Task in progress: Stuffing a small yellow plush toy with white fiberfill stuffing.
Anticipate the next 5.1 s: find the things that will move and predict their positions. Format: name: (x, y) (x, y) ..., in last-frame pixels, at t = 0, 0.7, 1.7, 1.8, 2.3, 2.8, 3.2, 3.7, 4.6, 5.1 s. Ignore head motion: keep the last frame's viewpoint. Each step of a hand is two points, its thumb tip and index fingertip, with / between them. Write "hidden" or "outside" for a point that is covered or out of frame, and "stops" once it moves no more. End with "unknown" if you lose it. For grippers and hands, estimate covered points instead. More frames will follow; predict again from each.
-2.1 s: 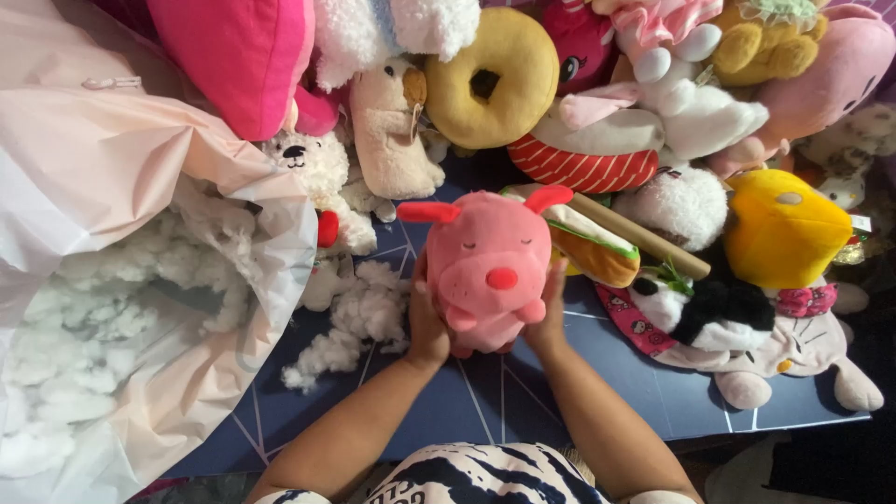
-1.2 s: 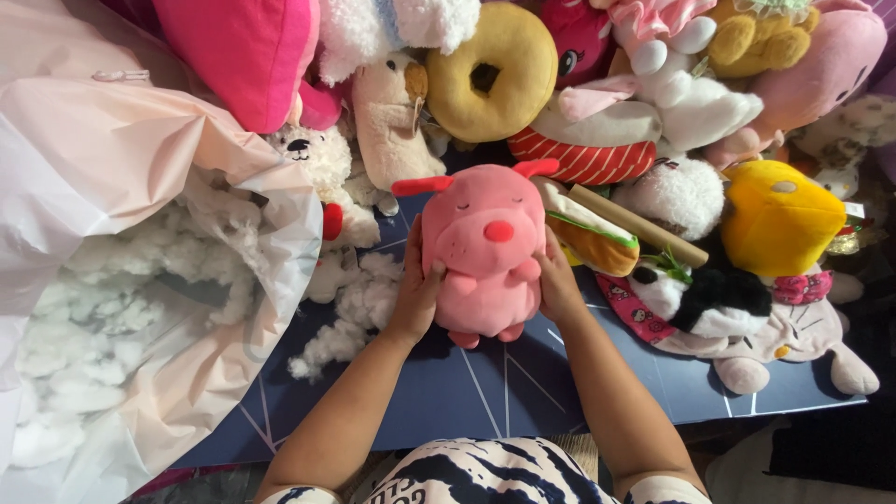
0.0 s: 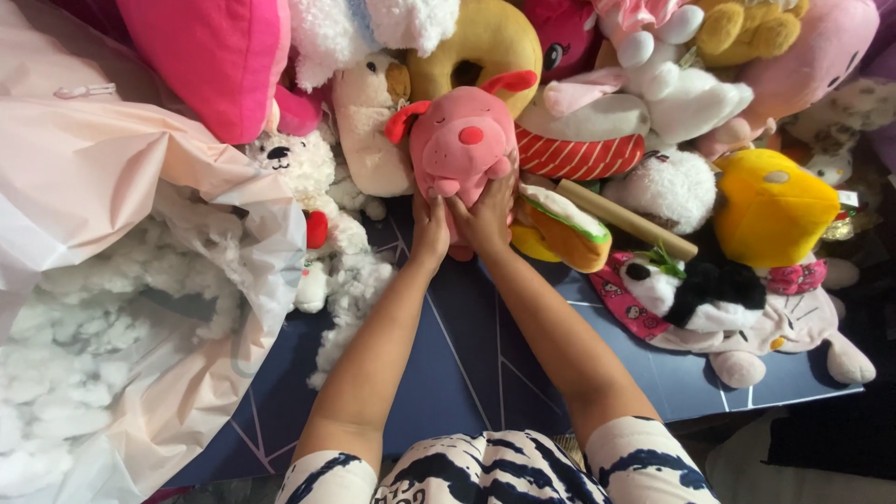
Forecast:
unstuffed sandwich plush: (563, 228) (568, 225) (588, 279) (591, 266) (462, 337) (462, 314) (535, 270) (686, 170) (676, 175) (676, 175)
small yellow plush toy: (532, 244) (532, 244) (532, 244) (532, 244) (542, 280) (554, 317) (588, 330) (632, 245) (468, 328) (484, 344)
tan wooden stick: (627, 220) (627, 220) (663, 237) stops
left hand: (435, 183)/(413, 163) (456, 314)/(462, 284) (467, 315)/(473, 292) (479, 327)/(482, 299) (454, 308)/(442, 266) (449, 301)/(420, 261) (469, 326)/(444, 264) (457, 320)/(452, 278) (461, 309)/(472, 286) (450, 326)/(476, 287)
right hand: (440, 194)/(506, 151) (565, 257)/(576, 209) (632, 253)/(603, 225) (620, 271)/(591, 239) (522, 292)/(514, 274) (572, 272)/(543, 257) (566, 294)/(580, 279) (635, 222)/(656, 178) (484, 309)/(476, 281) (497, 323)/(484, 311)

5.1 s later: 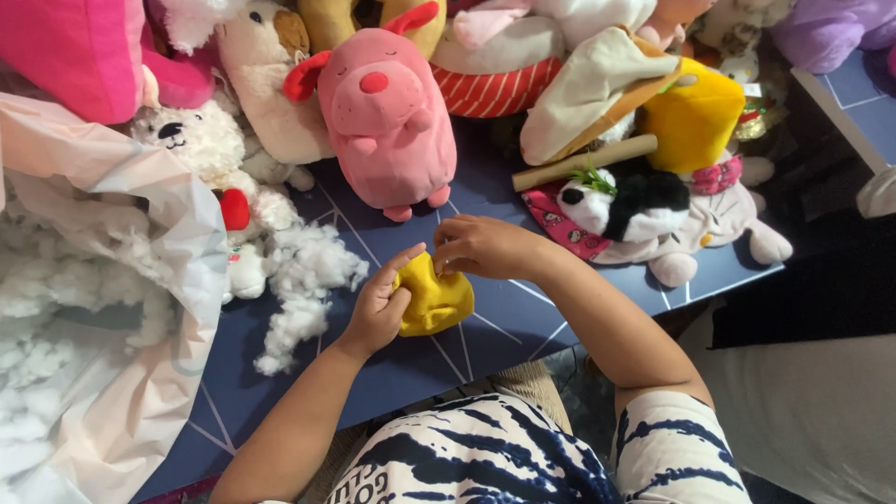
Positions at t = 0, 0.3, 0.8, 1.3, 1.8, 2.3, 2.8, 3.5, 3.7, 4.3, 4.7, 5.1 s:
small yellow plush toy: (433, 295) (430, 302) (428, 308) (417, 302) (375, 339) (381, 269) (377, 223) (374, 213) (376, 211) (369, 223) (358, 238) (347, 250)
pile of white fiberfill: (308, 287) (308, 287) (308, 287) (308, 287) (308, 287) (313, 270) (337, 282) (361, 262) (359, 308) stops
tuft of white fiberfill: hidden hidden hidden hidden hidden hidden hidden (454, 352) (442, 331) (455, 205) (358, 218) (359, 234)
left hand: (398, 286)/(416, 242) (400, 296)/(425, 252) (432, 300)/(430, 285) (421, 311)/(405, 311) (377, 320)/(377, 324) (353, 272)/(314, 232) (324, 309)/(314, 283) (362, 290)/(363, 273) (360, 242)/(337, 206) (344, 244)/(338, 235) (346, 246)/(348, 246) (342, 250)/(339, 262)
right hand: (443, 274)/(429, 264) (441, 276)/(424, 267) (437, 274)/(428, 270) (428, 276)/(427, 280) (383, 305)/(379, 312) (383, 269)/(396, 264) (387, 210)/(385, 199) (406, 392)/(366, 345) (441, 382)/(414, 334) (452, 224)/(440, 211) (362, 218)/(340, 199) (352, 244)/(354, 241)

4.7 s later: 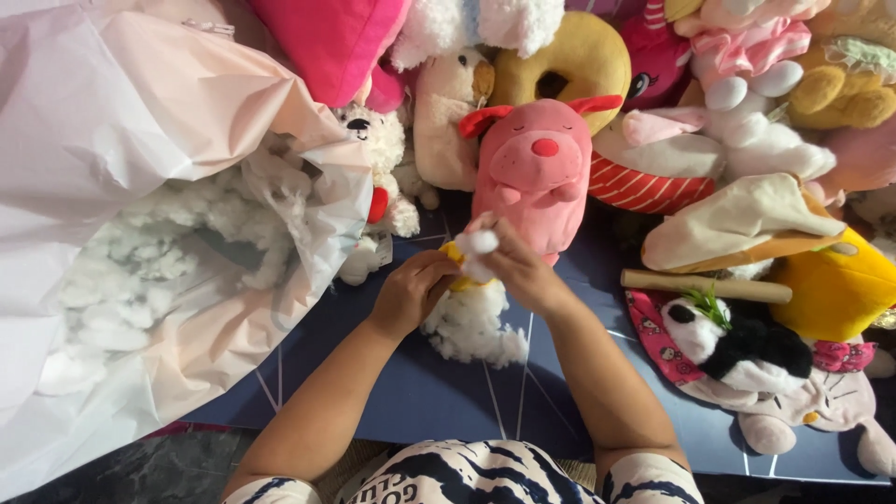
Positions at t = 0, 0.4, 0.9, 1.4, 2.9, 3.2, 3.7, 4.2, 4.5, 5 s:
small yellow plush toy: (462, 266) (450, 274) (467, 285) (469, 282) (458, 261) (460, 261) (462, 262) (462, 262) (458, 276) (454, 277)
tuft of white fiberfill: (477, 251) (473, 265) (472, 280) (468, 286) hidden hidden hidden hidden hidden hidden
tuft of white fiberfill: hidden hidden hidden hidden hidden hidden hidden (507, 290) (476, 252) (453, 256)
left hand: (455, 271)/(456, 271) (452, 273)/(445, 283) (463, 288)/(444, 286) (452, 269)/(457, 285) (436, 259)/(441, 254) (439, 266)/(448, 260) (439, 266)/(452, 259) (444, 269)/(455, 261) (449, 273)/(461, 262) (449, 279)/(462, 278)
right hand: (481, 252)/(469, 228) (463, 271)/(466, 269) (477, 286)/(462, 262) (471, 281)/(463, 275) (472, 269)/(469, 248) (510, 350)/(475, 302) (514, 290)/(484, 274) (511, 295)/(492, 288) (500, 270)/(492, 255) (464, 292)/(472, 290)

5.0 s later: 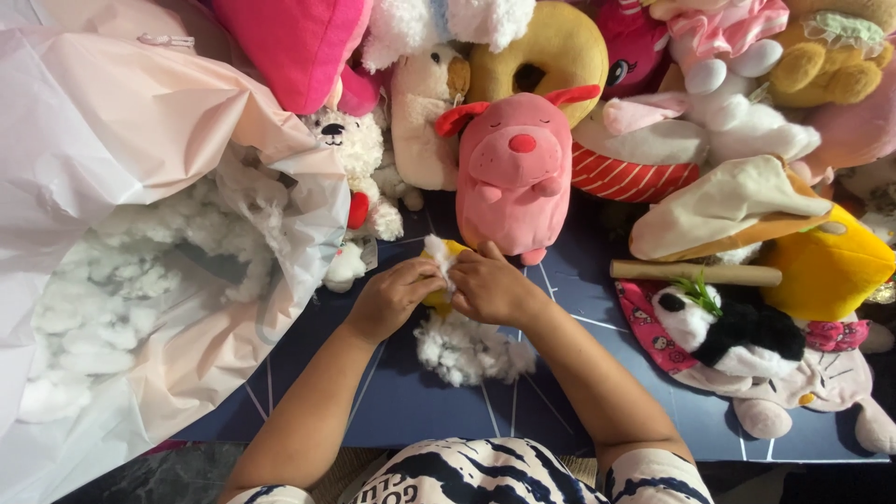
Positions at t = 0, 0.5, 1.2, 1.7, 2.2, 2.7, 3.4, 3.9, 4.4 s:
small yellow plush toy: (442, 277) (449, 285) (437, 297) (449, 282) (452, 288) (451, 276) (448, 289) (443, 283) (439, 281)
tuft of white fiberfill: (440, 256) (438, 255) (430, 247) (428, 239) (438, 254) (430, 249) (436, 252) (441, 253) (433, 247)
left hand: (435, 281)/(447, 279) (428, 271)/(432, 265) (423, 268)/(429, 268) (429, 270)/(428, 273) (434, 281)/(431, 286) (424, 276)/(421, 279) (428, 276)/(427, 281) (425, 284)/(430, 282) (417, 277)/(419, 280)
right hand: (453, 293)/(460, 289) (458, 267)/(451, 258) (448, 266)/(436, 261) (436, 277)/(436, 269) (454, 291)/(452, 284) (458, 269)/(450, 245) (437, 283)/(450, 263) (432, 284)/(447, 285) (432, 279)/(436, 272)

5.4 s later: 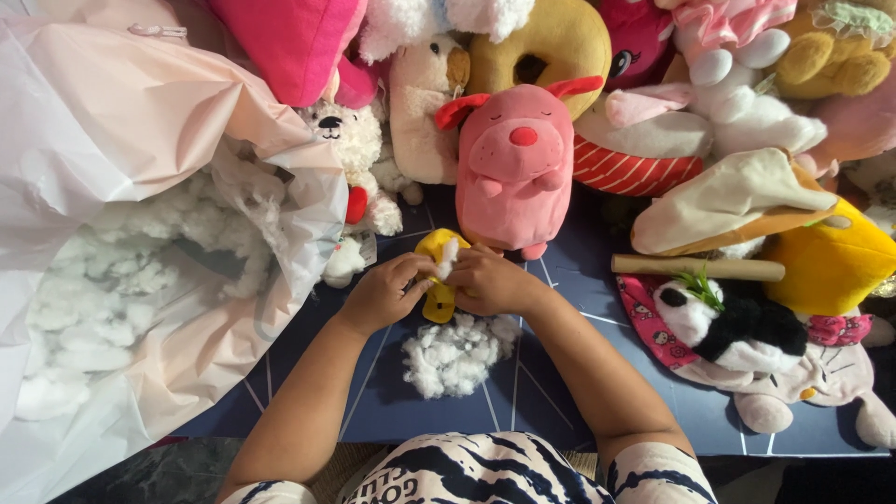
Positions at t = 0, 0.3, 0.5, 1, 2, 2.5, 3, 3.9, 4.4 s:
left hand: (430, 279)/(439, 269) (421, 272)/(432, 269) (422, 271)/(431, 267) (429, 270)/(428, 264) (432, 276)/(426, 258) (426, 258)/(425, 250) (431, 255)/(428, 252) (426, 255)/(429, 259) (426, 270)/(424, 270)
right hand: (453, 293)/(448, 290) (462, 269)/(448, 262) (450, 268)/(443, 265) (438, 269)/(434, 268) (441, 280)/(440, 277) (437, 278)/(435, 263) (432, 292)/(440, 284) (453, 248)/(446, 242) (451, 282)/(442, 276)

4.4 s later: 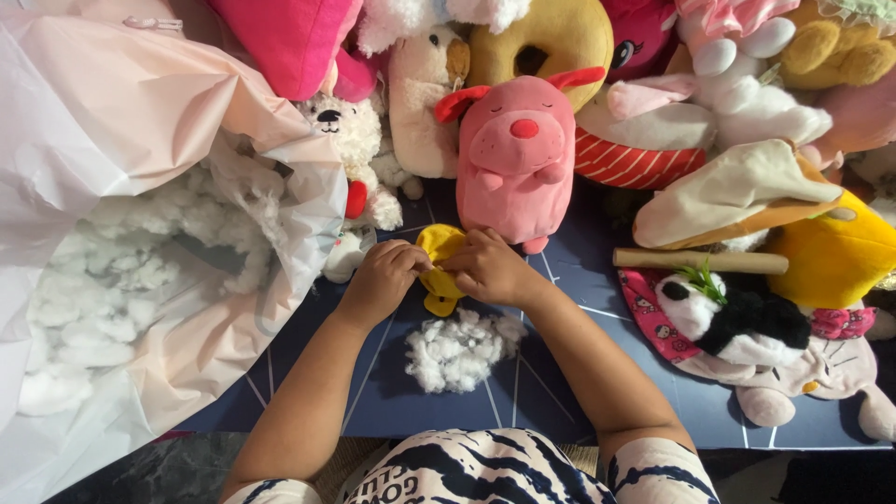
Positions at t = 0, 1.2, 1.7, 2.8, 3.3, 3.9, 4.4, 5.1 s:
left hand: (428, 265)/(425, 266) (413, 249)/(409, 253) (416, 253)/(413, 254) (438, 268)/(427, 239) (436, 288)/(440, 237) (415, 259)/(411, 250) (433, 272)/(436, 265) (434, 270)/(429, 266)
right hand: (453, 278)/(444, 272) (430, 278)/(440, 256) (440, 260)/(446, 255) (441, 269)/(455, 266) (431, 283)/(443, 266) (501, 361)/(474, 310) (501, 281)/(494, 283) (446, 264)/(444, 260)

